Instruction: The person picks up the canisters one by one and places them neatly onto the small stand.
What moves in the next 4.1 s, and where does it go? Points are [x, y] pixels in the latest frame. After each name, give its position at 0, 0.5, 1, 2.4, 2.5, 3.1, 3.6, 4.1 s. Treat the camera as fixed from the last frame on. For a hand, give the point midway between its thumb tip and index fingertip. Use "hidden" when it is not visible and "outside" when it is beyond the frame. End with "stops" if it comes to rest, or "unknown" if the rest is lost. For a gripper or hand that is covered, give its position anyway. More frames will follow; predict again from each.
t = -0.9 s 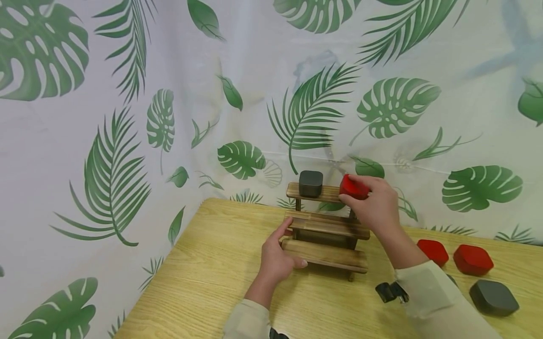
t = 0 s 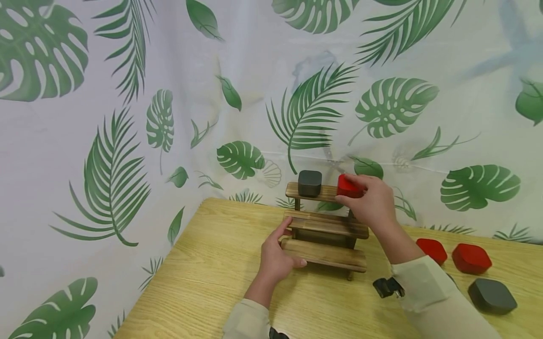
right hand: [345, 183] [355, 188] [360, 189] [379, 204] [380, 205] [393, 214] [399, 221] [409, 227]

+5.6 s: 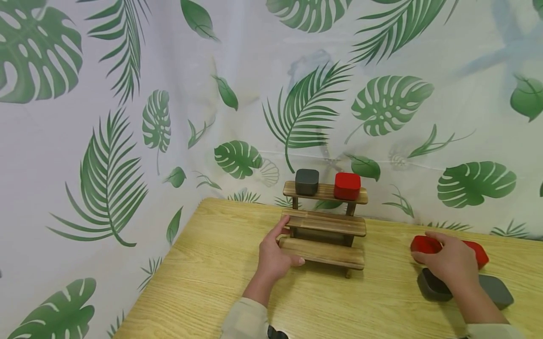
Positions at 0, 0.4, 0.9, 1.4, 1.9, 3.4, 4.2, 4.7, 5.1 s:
red square canister: [425, 248] [425, 247] [424, 246] [422, 245] [419, 245] [403, 233] [392, 231] [384, 230] [381, 229]
right hand: [416, 237] [417, 238] [416, 239] [414, 239] [412, 239] [397, 226] [387, 223] [380, 223] [378, 221]

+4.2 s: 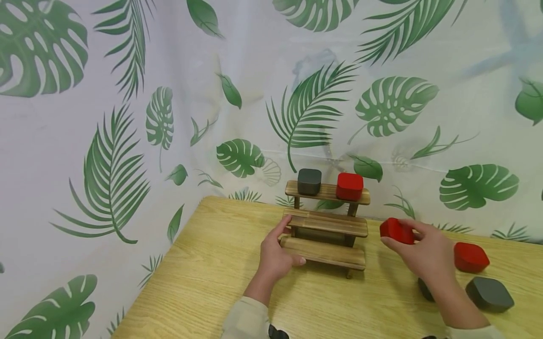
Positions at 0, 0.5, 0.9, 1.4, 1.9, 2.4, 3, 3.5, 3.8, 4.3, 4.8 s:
red square canister: [396, 232] [390, 231] [386, 230] [379, 228] [375, 227] [369, 225] [357, 223] [346, 222] [340, 220] [333, 219] [326, 218]
right hand: [389, 224] [382, 224] [380, 222] [374, 219] [370, 218] [365, 217] [353, 215] [343, 215] [337, 214] [331, 213] [325, 211]

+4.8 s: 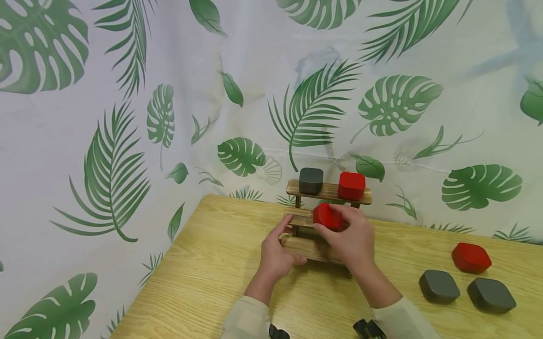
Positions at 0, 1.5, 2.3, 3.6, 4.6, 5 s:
red square canister: [327, 218] [312, 211] stops
right hand: [327, 211] [310, 206] [308, 205] [326, 210] [342, 212] [347, 214]

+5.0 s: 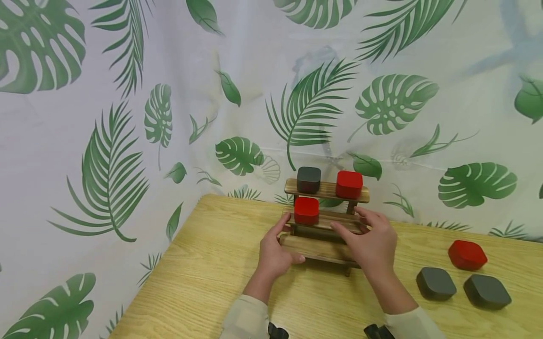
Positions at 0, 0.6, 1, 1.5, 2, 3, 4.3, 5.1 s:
dark gray square canister: [436, 283] [436, 283] [436, 283] [436, 283] [434, 281] [430, 277] [435, 279] [427, 273]
right hand: [345, 212] [353, 215] [362, 217] [384, 222] [401, 231] [416, 255] [419, 269] [413, 261]

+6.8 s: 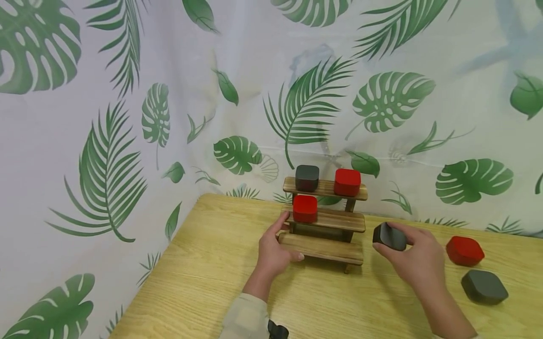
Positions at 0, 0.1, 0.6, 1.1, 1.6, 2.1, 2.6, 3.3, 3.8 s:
dark gray square canister: [389, 237] [388, 237] [381, 231] [378, 227] [371, 223] [365, 219] [355, 216] [348, 213] [346, 212]
right hand: [381, 229] [379, 228] [374, 223] [370, 220] [364, 216] [359, 212] [350, 210] [343, 209] [342, 208]

